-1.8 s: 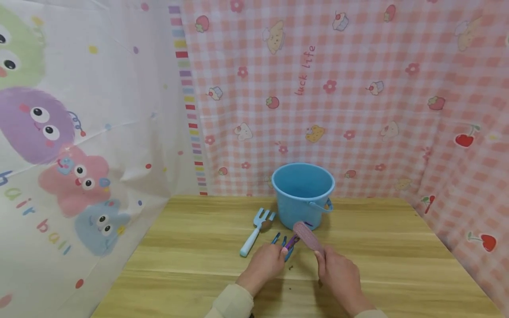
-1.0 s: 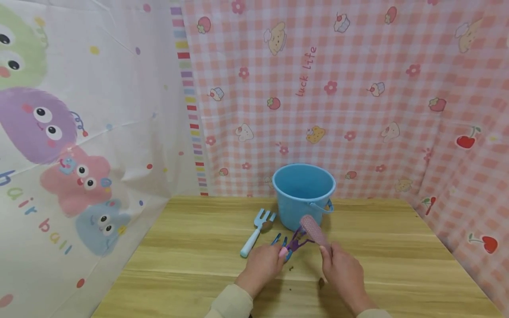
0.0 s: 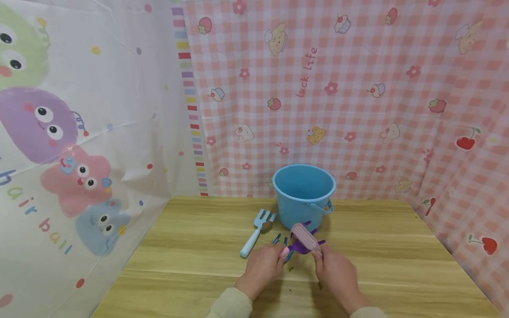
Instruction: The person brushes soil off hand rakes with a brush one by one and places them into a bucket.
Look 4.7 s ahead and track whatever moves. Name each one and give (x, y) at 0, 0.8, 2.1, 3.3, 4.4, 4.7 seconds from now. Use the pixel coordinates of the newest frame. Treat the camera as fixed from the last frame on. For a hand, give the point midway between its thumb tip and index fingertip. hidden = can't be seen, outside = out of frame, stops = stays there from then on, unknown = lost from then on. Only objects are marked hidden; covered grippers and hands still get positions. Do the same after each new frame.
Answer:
pink brush: (307, 239) (313, 242) (316, 244) (318, 247) (320, 251) (323, 248)
right hand: (313, 251) (319, 254) (322, 257) (325, 259) (328, 262) (331, 260)

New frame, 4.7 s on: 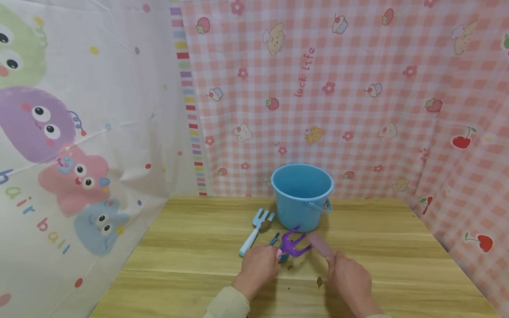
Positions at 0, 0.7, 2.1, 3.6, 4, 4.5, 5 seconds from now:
purple hand rake with pink handle: (285, 247) (291, 252) (258, 208) (295, 179) (297, 184) (300, 190) (304, 193)
left hand: (275, 254) (280, 256) (251, 215) (287, 179) (288, 184) (290, 184) (295, 186)

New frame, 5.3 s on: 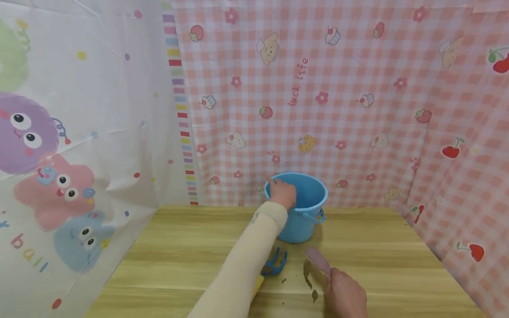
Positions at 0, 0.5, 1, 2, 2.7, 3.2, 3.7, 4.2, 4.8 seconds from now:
pink brush: (320, 262) (318, 261) (320, 257) (323, 256) (324, 255) (322, 255) (322, 257) (321, 256) (313, 250)
purple hand rake with pink handle: (295, 202) (288, 202) (281, 202) stops
blue hand rake with yellow handle: (267, 272) (267, 272) (267, 272) (267, 272) (267, 272) (265, 276) (265, 272) (263, 265) (270, 262)
left hand: (287, 193) (279, 193) (269, 193) (253, 246) (257, 279) (255, 280) (253, 276) (250, 271) (258, 266)
right hand: (325, 272) (324, 271) (326, 269) (328, 266) (328, 266) (325, 266) (326, 267) (325, 267) (317, 262)

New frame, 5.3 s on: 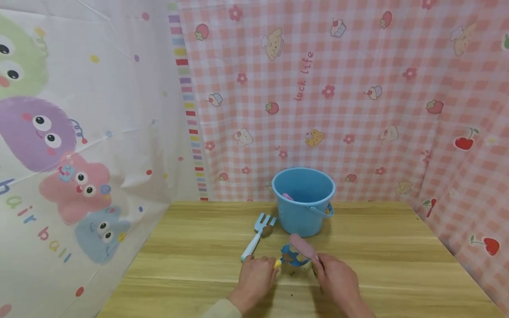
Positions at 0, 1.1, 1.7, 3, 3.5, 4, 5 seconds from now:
pink brush: (305, 248) (302, 256) (311, 250) (293, 255) (298, 252) (300, 248) (305, 247)
blue hand rake with yellow handle: (284, 260) (279, 253) (277, 254) (277, 254) (277, 252) (279, 252) (281, 250)

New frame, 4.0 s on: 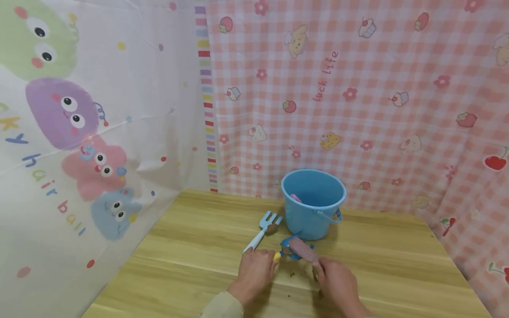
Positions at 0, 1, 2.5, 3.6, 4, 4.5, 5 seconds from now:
left hand: (271, 257) (273, 255) (275, 248) (271, 249) stops

